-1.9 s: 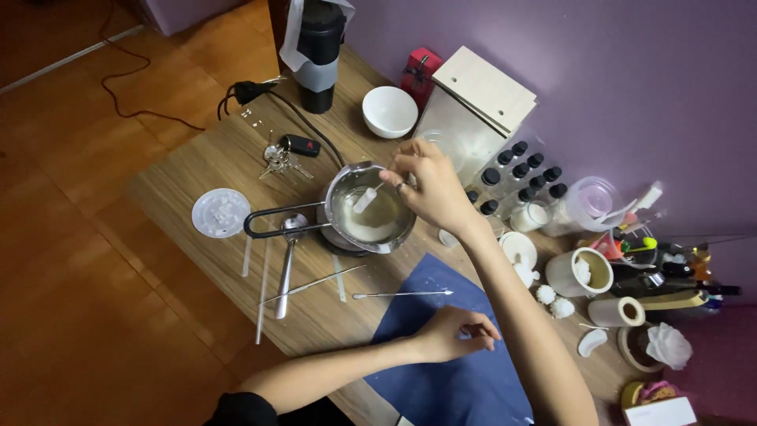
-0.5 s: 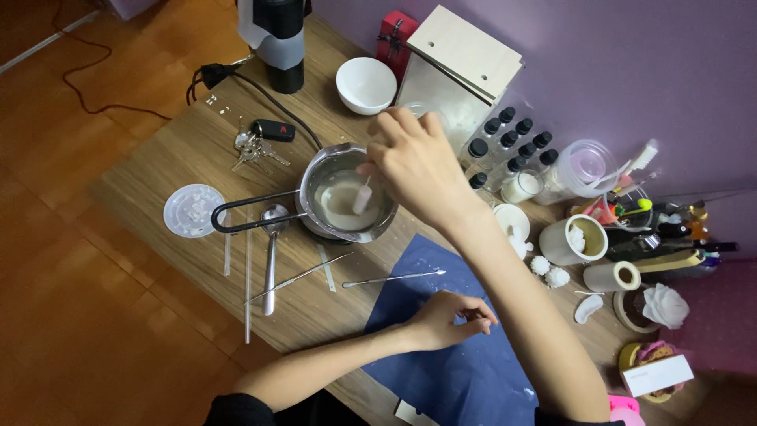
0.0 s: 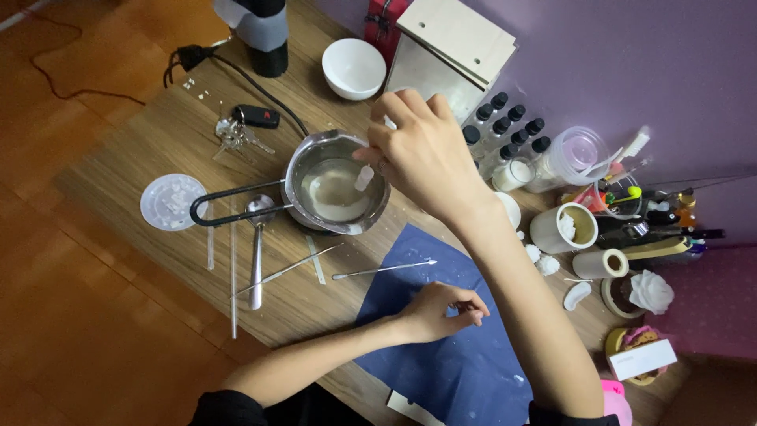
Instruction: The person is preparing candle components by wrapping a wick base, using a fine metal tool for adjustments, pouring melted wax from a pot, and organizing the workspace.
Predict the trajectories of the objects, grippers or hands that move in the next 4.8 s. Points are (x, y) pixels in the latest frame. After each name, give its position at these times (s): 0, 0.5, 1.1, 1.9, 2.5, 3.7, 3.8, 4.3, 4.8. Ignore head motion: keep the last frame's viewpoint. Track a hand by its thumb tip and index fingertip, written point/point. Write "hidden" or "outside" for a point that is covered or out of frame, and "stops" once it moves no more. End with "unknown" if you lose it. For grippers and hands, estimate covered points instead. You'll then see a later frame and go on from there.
small white wax candle with wick: (364, 178) (373, 172) (376, 170) (450, 245) (508, 303) (498, 309) (494, 305) (494, 310) (499, 309)
left hand: (479, 314)/(487, 315) (476, 308)/(481, 312) (480, 308)/(479, 314) (432, 238)/(483, 257) (483, 285)/(494, 278) (493, 321)/(499, 301) (491, 316)/(495, 299) (493, 310)/(501, 304) (493, 317)/(502, 297)
right hand: (356, 152)/(379, 139) (369, 149)/(394, 143) (375, 149)/(389, 146) (484, 287)/(515, 298) (518, 303)/(533, 309) (526, 305)/(530, 311) (528, 300)/(532, 305) (499, 320)/(504, 299) (498, 318)/(504, 306)

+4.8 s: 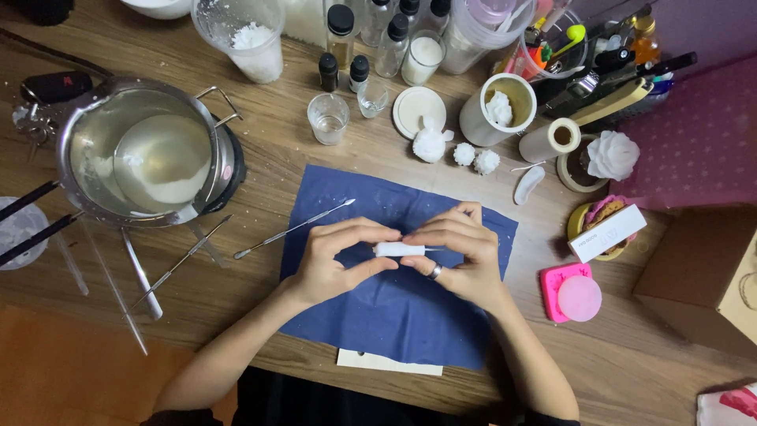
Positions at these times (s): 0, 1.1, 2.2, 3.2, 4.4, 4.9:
small white wax candle with wick: (400, 250) (399, 242) (369, 216) (363, 203) (367, 212) (349, 222)
left hand: (397, 259)/(399, 235) (398, 252)/(399, 226) (359, 222)/(375, 207) (357, 205)/(377, 187) (375, 213)/(376, 202) (381, 221)/(358, 244)
right hand: (402, 259)/(405, 244) (402, 253)/(405, 237) (462, 245)/(494, 188) (470, 302)/(477, 290) (470, 302)/(476, 293) (479, 302)/(477, 302)

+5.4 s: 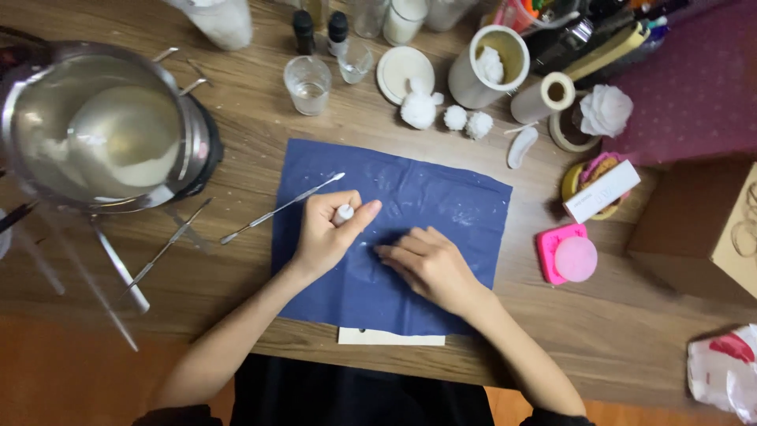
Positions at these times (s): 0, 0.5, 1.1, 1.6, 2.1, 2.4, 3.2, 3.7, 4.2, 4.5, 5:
small white wax candle with wick: (344, 214) (340, 197) (348, 184) (333, 177) (342, 165) (334, 180) (332, 169) (336, 169) (337, 162) stops
left hand: (379, 203)/(359, 230) (336, 171)/(359, 158) (351, 180)/(342, 140) (324, 162)/(341, 143) (326, 154)/(345, 146) (340, 154)/(349, 147) (337, 163)/(334, 136) stops
right hand: (385, 258)/(382, 256) (374, 255)/(377, 254) (365, 250)/(367, 249) (361, 240)/(367, 241) (31, 159)/(91, 161) (233, 158)/(232, 150) (354, 250)/(360, 250) (358, 250)/(366, 249) (359, 253)/(361, 243) (359, 254)/(364, 252) (358, 257)/(359, 251)

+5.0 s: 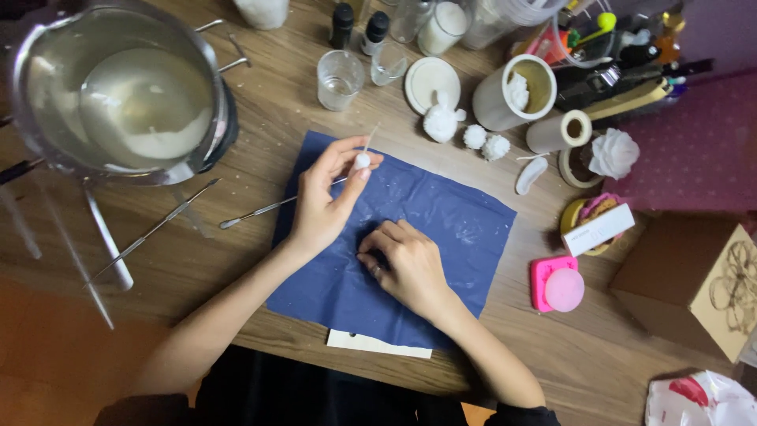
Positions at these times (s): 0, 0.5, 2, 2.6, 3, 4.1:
small white wax candle with wick: (362, 162) (360, 162) (359, 167) (392, 195) (396, 207) (368, 192)
thin metal sculpting tool with spear tip: (279, 204) (279, 204) (279, 204) (279, 204) (279, 204) (401, 172)
left hand: (367, 168)/(369, 138) (363, 169)/(365, 139) (374, 174)/(370, 162) (383, 200)/(382, 179) (390, 223)/(386, 185) (380, 203)/(381, 183)
right hand: (364, 259)/(367, 254) (376, 266)/(375, 254) (381, 157)/(386, 170) (397, 207)/(402, 188) (406, 217)/(407, 193) (427, 178)/(429, 175)

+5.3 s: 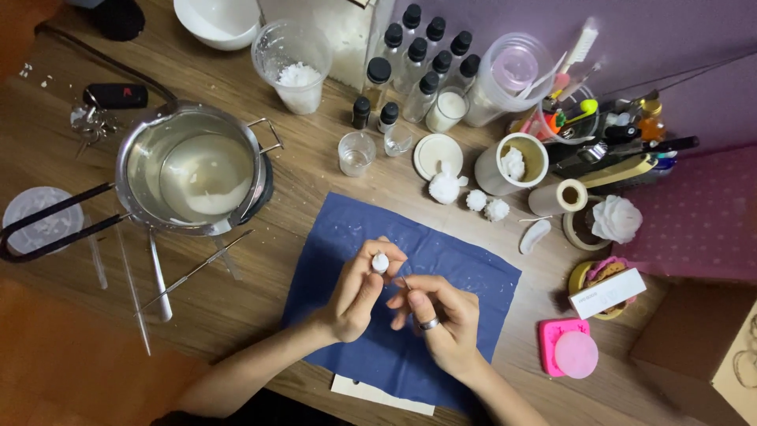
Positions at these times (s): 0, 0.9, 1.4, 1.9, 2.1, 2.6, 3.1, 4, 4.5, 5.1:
small white wax candle with wick: (380, 263) (388, 302) (388, 311) (388, 315) (389, 317) (387, 317) (385, 313) (363, 270) (413, 262) (383, 239)
thin metal sculpting tool with spear tip: (400, 280) (394, 328) (393, 338) (394, 345) (395, 346) (396, 348) (395, 344) (376, 296) (368, 367) (383, 340)
left hand: (375, 276)/(401, 261) (399, 322)/(408, 304) (398, 329)/(408, 310) (398, 330)/(415, 310) (398, 330)/(412, 310) (392, 329)/(403, 309) (385, 328)/(397, 303) (380, 291)/(377, 269) (425, 277)/(426, 261) (388, 243)/(406, 234)
right hand: (415, 295)/(401, 287) (403, 325)/(393, 324) (400, 332)/(391, 327) (402, 333)/(393, 327) (399, 332)/(392, 327) (399, 327)/(388, 321) (394, 325)/(384, 322) (395, 303)/(381, 300) (313, 384)/(292, 378) (445, 342)/(423, 336)

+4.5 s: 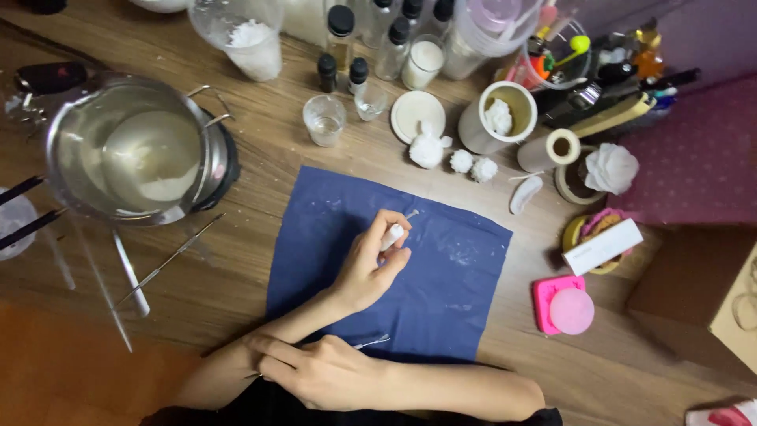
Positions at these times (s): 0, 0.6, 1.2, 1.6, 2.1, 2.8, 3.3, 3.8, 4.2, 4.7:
small white wax candle with wick: (392, 235) (353, 214) (359, 272) (361, 282) (363, 283) (364, 278) (364, 272) (364, 268) (367, 262) (360, 267)
thin metal sculpting tool with spear tip: (355, 347) (365, 319) (377, 283) (380, 298) (386, 299) (392, 290) (393, 284) (395, 279) (396, 273) (377, 282)
left hand: (406, 250)/(406, 233) (358, 218)/(379, 207) (355, 287)/(380, 264) (362, 297)/(381, 273) (364, 297)/(383, 273) (366, 292)/(380, 270) (369, 285)/(377, 263) (372, 279)/(377, 255) (372, 276)/(381, 251) (351, 280)/(377, 258)
right hand: (297, 370)/(273, 366) (419, 323)/(398, 317) (378, 289)/(368, 304) (382, 298)/(369, 303) (382, 296)/(371, 301) (380, 287)/(372, 297) (380, 283)/(372, 293) (379, 277)/(378, 293) (389, 278)/(384, 293) (381, 287)/(367, 296)

